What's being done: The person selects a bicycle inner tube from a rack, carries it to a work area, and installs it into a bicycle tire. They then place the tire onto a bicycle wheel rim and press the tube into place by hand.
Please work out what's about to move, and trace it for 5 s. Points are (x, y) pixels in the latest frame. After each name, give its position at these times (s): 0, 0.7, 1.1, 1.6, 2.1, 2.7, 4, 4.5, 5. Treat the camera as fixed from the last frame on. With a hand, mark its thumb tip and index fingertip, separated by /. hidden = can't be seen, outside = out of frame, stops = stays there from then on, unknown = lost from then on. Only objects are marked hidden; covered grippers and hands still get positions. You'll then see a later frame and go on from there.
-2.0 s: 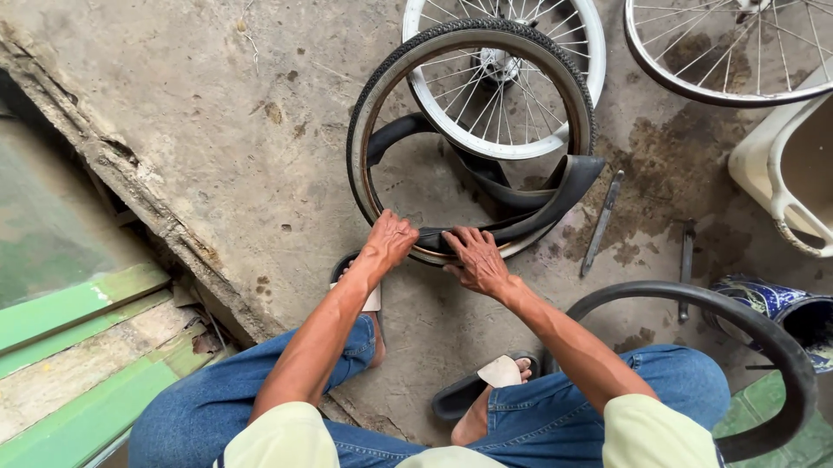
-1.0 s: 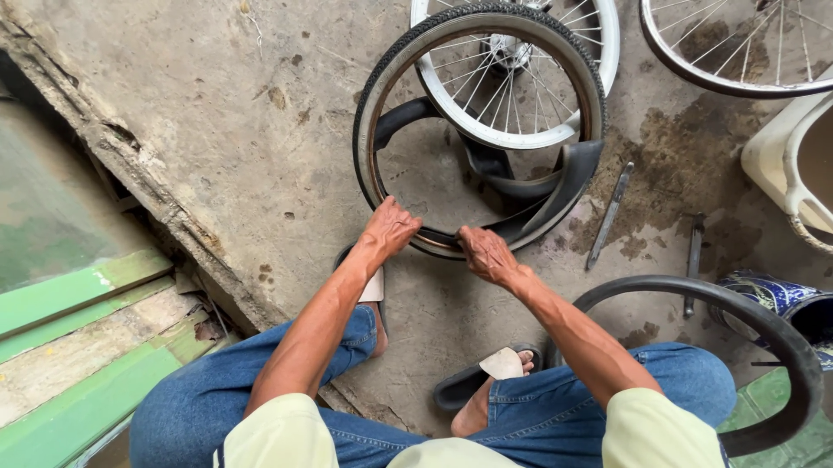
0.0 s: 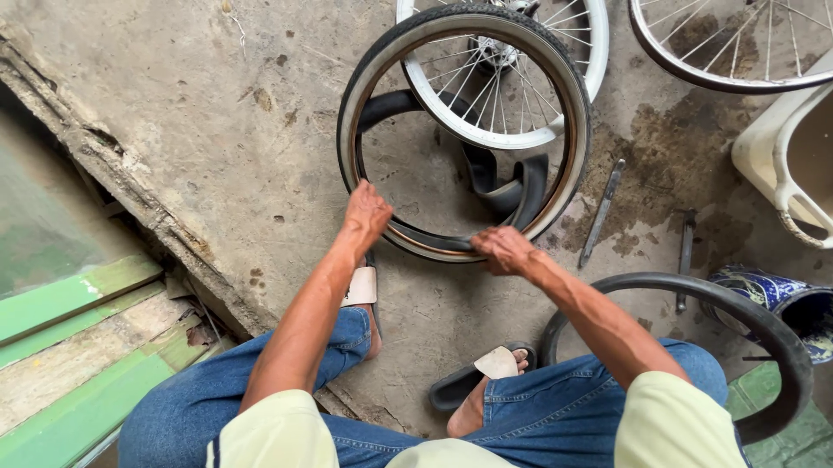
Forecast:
black bicycle tire with pale sidewall: (463, 133) (450, 141) (448, 136) (430, 146) (432, 150) (432, 150) (451, 173) (452, 180) (454, 181)
deflated black inner tube: (497, 192) (481, 200) (480, 199) (463, 201) (462, 196) (462, 196) (462, 196) (467, 191) (493, 172)
white spoked bicycle wheel: (501, 47) (501, 47) (501, 47) (501, 47) (501, 47) (502, 22) outside stops
left hand: (364, 175)/(375, 183) (356, 204)/(347, 217) (348, 195)/(342, 205) (328, 194)/(325, 198) (425, 125)/(400, 116) (395, 58)/(391, 80) (364, 136)/(337, 98) (383, 128)/(367, 89) (495, 179)/(480, 174)
right hand: (480, 260)/(475, 240) (437, 245)/(444, 242) (447, 263)/(449, 240) (425, 263)/(436, 252) (570, 129)/(571, 137) (562, 94)/(558, 100) (539, 194)/(560, 196) (479, 209)/(495, 196) (503, 225)/(513, 225)

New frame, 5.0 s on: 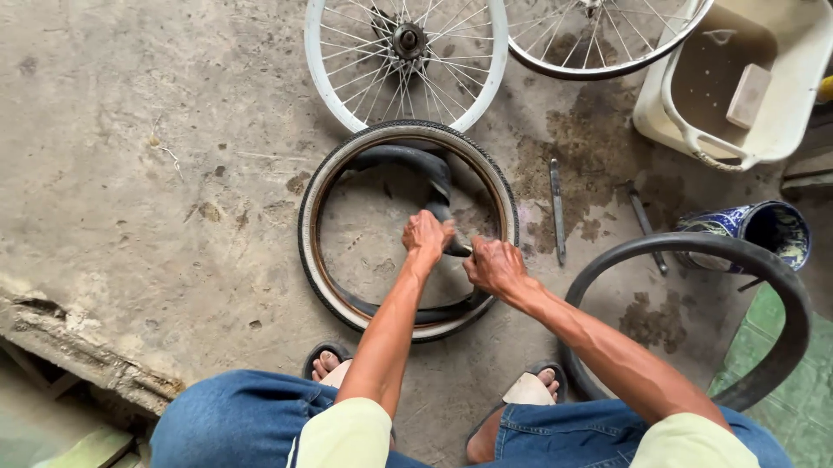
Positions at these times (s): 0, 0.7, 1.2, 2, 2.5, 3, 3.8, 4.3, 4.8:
black bicycle tire with pale sidewall: (409, 230) (409, 230) (409, 230) (410, 229) (408, 228) (373, 212) (365, 210) (356, 206) (353, 208)
deflated black inner tube: (442, 214) (489, 224) (489, 191) (500, 219) (490, 218) (450, 208) (436, 201) (425, 188) (421, 180)
left hand: (446, 220)/(432, 221) (494, 217)/(504, 219) (427, 283)/(414, 276) (401, 340)/(407, 314) (399, 333)/(404, 319) (330, 308)/(329, 294) (365, 309)/(363, 304) (343, 303)/(352, 298) (372, 329)/(378, 290)
right hand: (470, 255)/(479, 252) (497, 192)/(486, 215) (469, 239)/(461, 221) (441, 304)/(436, 302) (433, 312)/(429, 304) (433, 297)/(428, 284) (420, 283)/(404, 278) (399, 290)/(393, 275) (419, 266)/(402, 268)

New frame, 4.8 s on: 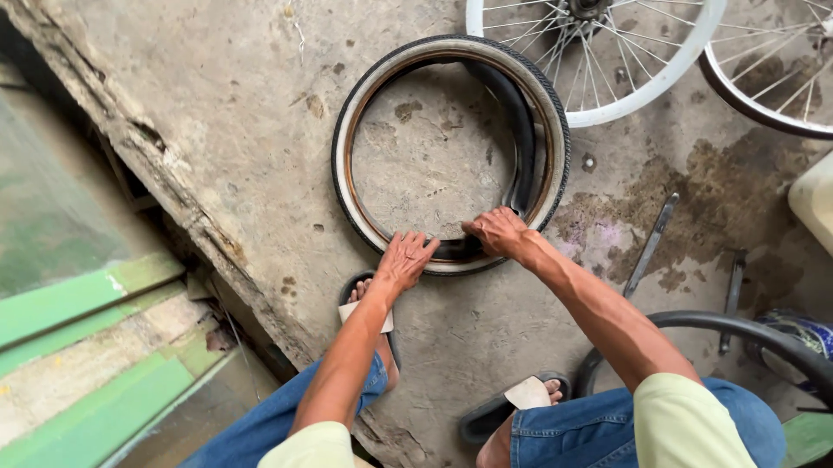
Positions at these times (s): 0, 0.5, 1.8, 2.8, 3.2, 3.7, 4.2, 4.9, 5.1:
black bicycle tire with pale sidewall: (450, 155) (441, 153) (429, 164) (425, 162) (424, 161) (426, 162) (424, 163) (421, 164) (413, 163)
deflated black inner tube: (523, 149) (519, 144) (512, 142) (510, 140) (514, 140) (510, 141) (510, 140) (508, 143) (502, 141)
left hand: (414, 270)/(434, 238) (406, 273)/(418, 242) (435, 281)/(444, 240) (422, 274)/(436, 245) (426, 278)/(438, 247) (432, 278)/(442, 253) (416, 286)/(406, 265) (462, 271)/(466, 248) (444, 272)/(453, 258)
right hand: (483, 234)/(466, 228) (459, 242)/(455, 238) (466, 252)/(460, 234) (470, 236)/(471, 229) (470, 252)/(478, 250) (469, 280)/(463, 253) (475, 275)/(484, 245) (501, 264)/(490, 211) (489, 274)/(495, 211)

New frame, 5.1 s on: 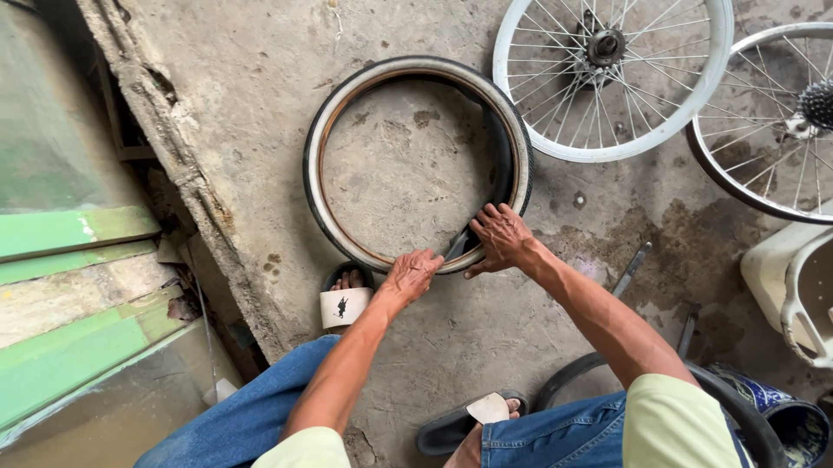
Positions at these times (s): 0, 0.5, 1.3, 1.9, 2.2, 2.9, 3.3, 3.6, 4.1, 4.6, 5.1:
black bicycle tire with pale sidewall: (418, 165) (412, 158) (419, 156) (422, 154) (421, 159) (417, 165) (435, 179) (437, 181) (450, 185) (513, 159) (580, 123)
deflated black inner tube: (501, 162) (496, 153) (502, 171) (499, 194) (508, 182) hidden hidden hidden hidden hidden hidden
left hand: (425, 275)/(435, 264) (407, 269)/(418, 258) (378, 256)/(386, 248) (412, 269)/(416, 240) (404, 279)/(402, 264) (398, 278)/(401, 263) (379, 269)/(375, 249) (357, 212)/(320, 190) (358, 205)/(325, 193) (413, 165)/(399, 159) (467, 97)/(453, 91)
right hand: (469, 282)/(484, 226) (466, 273)/(468, 220) (458, 268)/(472, 251) (449, 265)/(449, 251) (450, 274)/(473, 259) (471, 274)/(479, 233) (486, 280)/(502, 251) (519, 193)/(561, 172) (536, 198)/(557, 192) (604, 190)/(626, 187) (671, 192)/(698, 190)

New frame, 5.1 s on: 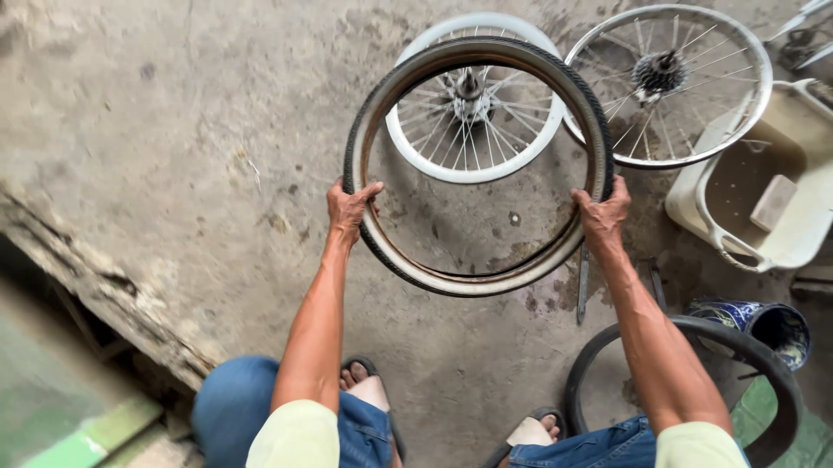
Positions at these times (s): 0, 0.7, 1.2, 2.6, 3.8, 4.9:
black bicycle tire with pale sidewall: (478, 166) (496, 112) (478, 93) (477, 113) stops
left hand: (380, 185)/(367, 183) (389, 116)/(376, 112) (385, 111)/(373, 107) (389, 127)/(378, 127) (394, 136)/(379, 137) (384, 131)/(382, 143)
right hand: (574, 188)/(594, 178) (601, 140)/(623, 133) (567, 116)/(584, 113) (560, 119)/(571, 119) (501, 168)/(510, 143) (493, 212)/(476, 191)

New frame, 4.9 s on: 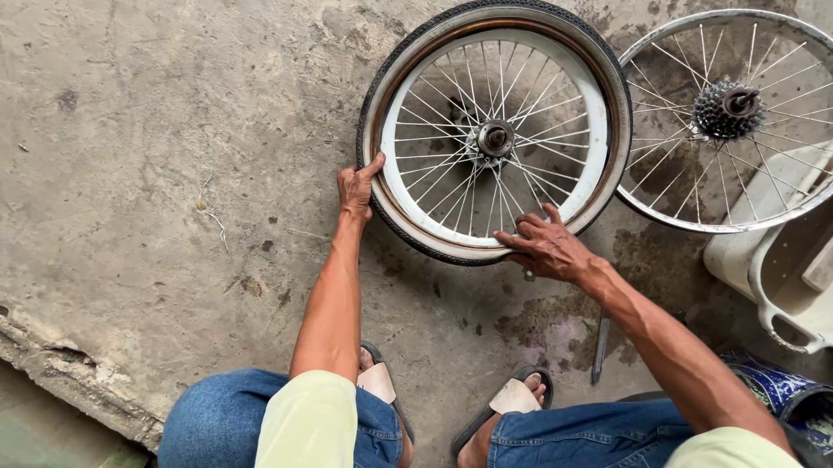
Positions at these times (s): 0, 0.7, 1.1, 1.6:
left hand: (381, 157)/(379, 165) (393, 197)/(375, 190) (394, 205)/(389, 191) (399, 204)/(385, 192)
right hand: (511, 257)/(492, 234) (524, 260)/(506, 232) (530, 254)/(511, 232) (500, 260)/(506, 224)

